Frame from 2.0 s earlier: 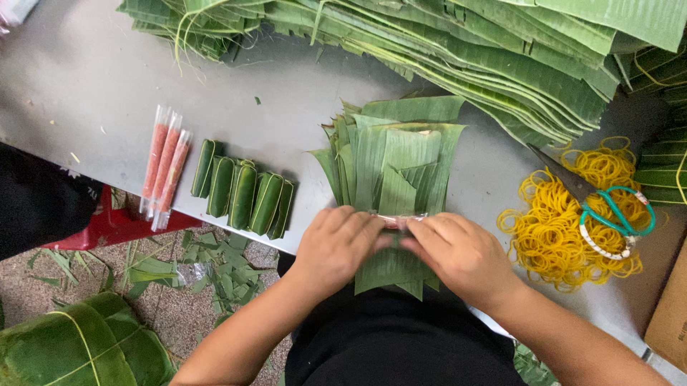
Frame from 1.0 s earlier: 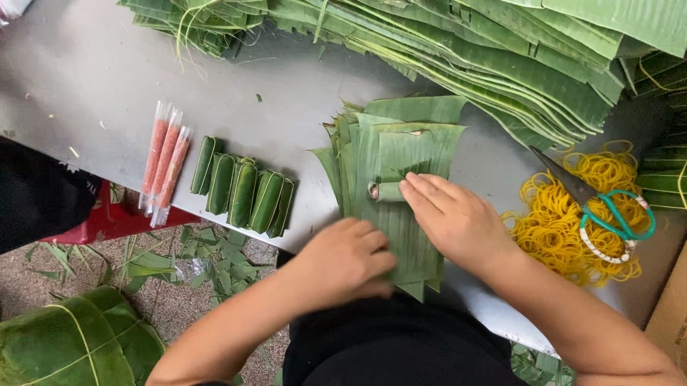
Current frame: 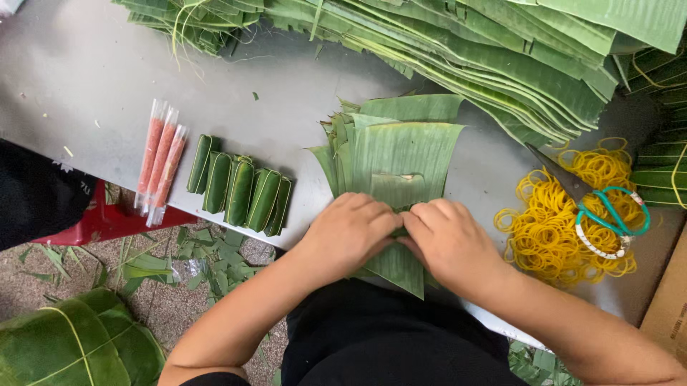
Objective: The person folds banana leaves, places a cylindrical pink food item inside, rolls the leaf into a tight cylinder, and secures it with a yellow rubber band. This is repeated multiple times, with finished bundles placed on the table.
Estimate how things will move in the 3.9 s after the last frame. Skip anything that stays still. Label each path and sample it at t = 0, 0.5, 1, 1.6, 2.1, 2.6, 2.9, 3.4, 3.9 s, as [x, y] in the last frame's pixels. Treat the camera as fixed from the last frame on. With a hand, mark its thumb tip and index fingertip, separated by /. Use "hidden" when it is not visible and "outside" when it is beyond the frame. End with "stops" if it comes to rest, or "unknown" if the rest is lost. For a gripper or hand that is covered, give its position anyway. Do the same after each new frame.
banana leaf wrapper roll: [401, 188] [404, 177] [401, 160] [398, 150] [386, 232] [402, 220] [406, 240] [412, 260] [419, 233]
small banana leaf liner: [397, 199] [401, 183] hidden hidden hidden hidden hidden hidden hidden
left hand: [392, 247]/[396, 222] [388, 211]/[391, 196] [395, 189]/[396, 164] [405, 166]/[391, 127] [395, 230]/[395, 193] [399, 268]/[393, 181] [404, 254]/[416, 210] [400, 270]/[424, 247] [396, 256]/[432, 212]
right hand: [404, 243]/[405, 218] [408, 218]/[404, 194] [410, 184]/[404, 160] [416, 168]/[409, 130] [400, 268]/[387, 223] [411, 254]/[399, 201] [406, 270]/[399, 228] [394, 289]/[395, 253] [443, 228]/[424, 211]

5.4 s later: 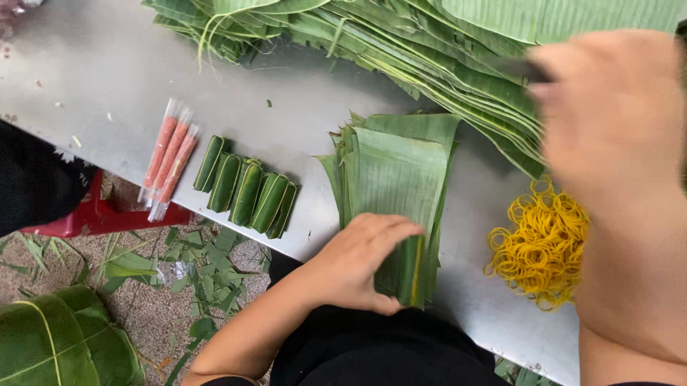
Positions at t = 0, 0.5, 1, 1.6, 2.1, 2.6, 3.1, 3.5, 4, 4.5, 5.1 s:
teal-handled scissors: [558, 75] [340, 89] [335, 94] stops
pile of yellow rubber bands: [542, 241] [542, 241] [542, 241] [540, 196] stops
banana leaf wrapper roll: [409, 268] [409, 265] [407, 272] [405, 275] [403, 265] [403, 279] [343, 248] [371, 204] [347, 195] [381, 235] [390, 271]
single yellow rubber band: hidden hidden hidden hidden [439, 221] [434, 225] [453, 193] [392, 254] [376, 230] [424, 243] [413, 276]
left hand: [394, 304]/[417, 228] [398, 303]/[420, 229] [397, 308]/[416, 233] [394, 308]/[410, 236] [396, 316]/[408, 219] [385, 323]/[413, 224] [342, 302]/[359, 193] [386, 253]/[369, 159] [342, 221]/[369, 169] [406, 270]/[364, 196] [380, 323]/[405, 229]
right hand: [547, 92]/[549, 74] [296, 106]/[282, 82] [539, 276]/[620, 226] [496, 207]/[531, 188] [454, 228]/[454, 220] [450, 206]/[440, 227] [583, 139]/[548, 155] [401, 295]/[398, 284] [397, 290]/[398, 274] [412, 252]/[387, 210] [419, 241]/[397, 249]

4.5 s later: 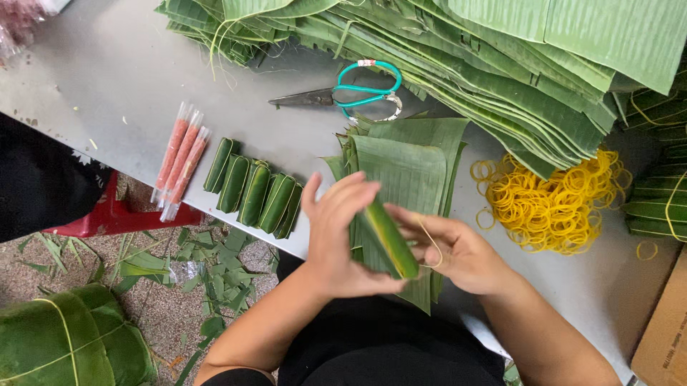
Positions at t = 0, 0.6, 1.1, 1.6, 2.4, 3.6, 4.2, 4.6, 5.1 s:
banana leaf wrapper roll: [388, 236] [397, 271] [341, 220] [395, 235] [395, 230] [233, 180] [235, 175] stops
single yellow rubber band: [432, 244] [420, 277] [364, 256] [409, 243] [429, 258] hidden hidden hidden hidden
long banana leaf strip: hidden hidden hidden hidden hidden [501, 16] [501, 16] [484, 12] [335, 85]
broad banana leaf sheet: hidden hidden hidden hidden hidden [637, 42] [637, 42] [637, 46] [536, 78]
left hand: [414, 271]/[370, 196] [388, 323]/[412, 230] [363, 263]/[329, 175] [407, 294]/[400, 195] [408, 254]/[385, 192] [222, 206]/[221, 165] [377, 143]/[404, 120] [380, 166]/[404, 150] [345, 111]/[361, 102]
right hand: [420, 253]/[394, 211] [427, 242]/[405, 250] [367, 282]/[359, 254] [415, 287]/[416, 279] [435, 249]/[392, 232] [527, 37]/[533, 6] [483, 75]/[505, 44] [501, 40]/[513, 9] [441, 178]/[422, 156]

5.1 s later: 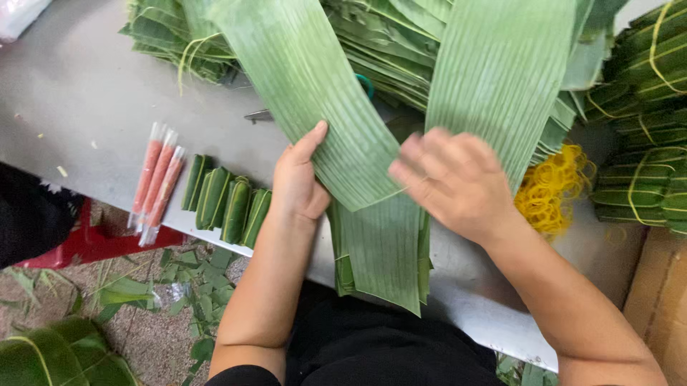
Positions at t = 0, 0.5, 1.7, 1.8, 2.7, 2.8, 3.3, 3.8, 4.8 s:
teal-handled scissors: [317, 105] [317, 105] [317, 105] [317, 105] [405, 275] [408, 268] [420, 246] [478, 276] [559, 206]
long banana leaf strip: [309, 96] [302, 128] [45, 345] [53, 334] [206, 216] [241, 246] [296, 232] [280, 216] [376, 220]
broad banana leaf sheet: [499, 80] [428, 120] hidden hidden hidden hidden hidden hidden hidden
short banana leaf offcut: hidden hidden hidden hidden hidden hidden hidden [393, 194] [509, 113]
left hand: [322, 121]/[337, 110] [326, 169]/[322, 150] [4, 338]/outside [4, 333]/outside [255, 209]/[265, 181] [312, 220]/[313, 195] [358, 234]/[350, 207] [310, 230]/[307, 213] [370, 244]/[344, 175]
right hand: [420, 180]/[400, 160] [426, 207]/[401, 189] [354, 229]/[356, 217] [302, 277]/[290, 240] [398, 308]/[373, 248] [407, 296]/[377, 249] [420, 262]/[401, 267] [445, 266]/[445, 259] [485, 131]/[481, 127]

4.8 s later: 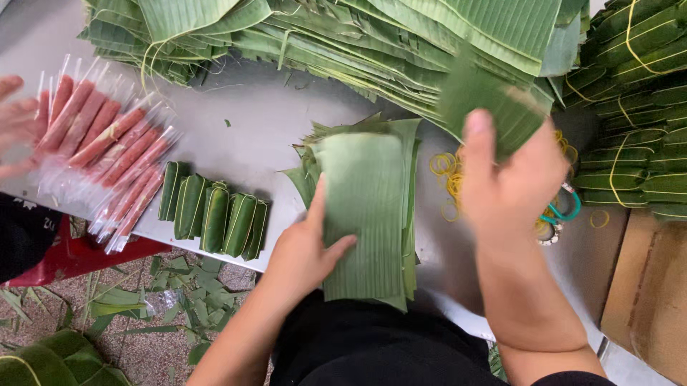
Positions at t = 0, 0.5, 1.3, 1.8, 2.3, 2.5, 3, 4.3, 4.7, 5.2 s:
long banana leaf strip: [363, 217] [359, 280] [359, 280] [359, 280] [359, 280] [359, 280] [359, 280] hidden hidden hidden
wide banana leaf sheet: [505, 24] [448, 71] [381, 126] [392, 148] [298, 176] [324, 161] [244, 186] [341, 234] [357, 203] [357, 203]
torn banana leaf piece: hidden hidden hidden hidden [443, 116] [375, 142] [464, 146] [385, 178] [369, 175] [352, 171]
left hand: [359, 241]/[328, 172] [333, 236]/[313, 193] [310, 201]/[334, 149] [315, 189]/[328, 172] [259, 178]/[269, 162] [302, 198]/[313, 178] [228, 171]/[236, 150] [341, 210]/[308, 175] [333, 198]/[329, 188] [335, 209]/[327, 169]

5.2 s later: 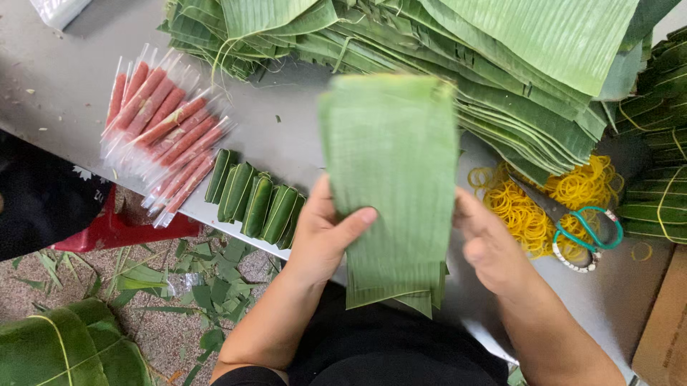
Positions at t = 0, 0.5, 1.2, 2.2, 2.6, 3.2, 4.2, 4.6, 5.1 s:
torn banana leaf piece: [389, 177] [320, 180] [395, 247] [391, 210] [384, 217] [384, 217] [386, 214] [387, 209] [387, 203]
pink wrapped meat stick: hidden hidden hidden hidden hidden [206, 148] [388, 238] [377, 228] [363, 215]
left hand: [367, 212]/[363, 172] [315, 175]/[326, 169] [367, 212]/[387, 225] [232, 172]/[220, 157] [201, 165]/[185, 156] [220, 159]/[210, 154] [377, 283]/[380, 247] [383, 249]/[384, 227] [373, 320]/[378, 291]
right hand: [473, 242]/[434, 192] [617, 277]/[558, 297] [383, 311]/[375, 273] [393, 248]/[376, 231] [392, 257]/[367, 240] [371, 273]/[368, 234] [404, 278]/[396, 243] [401, 252]/[399, 230] [400, 231]/[391, 208]

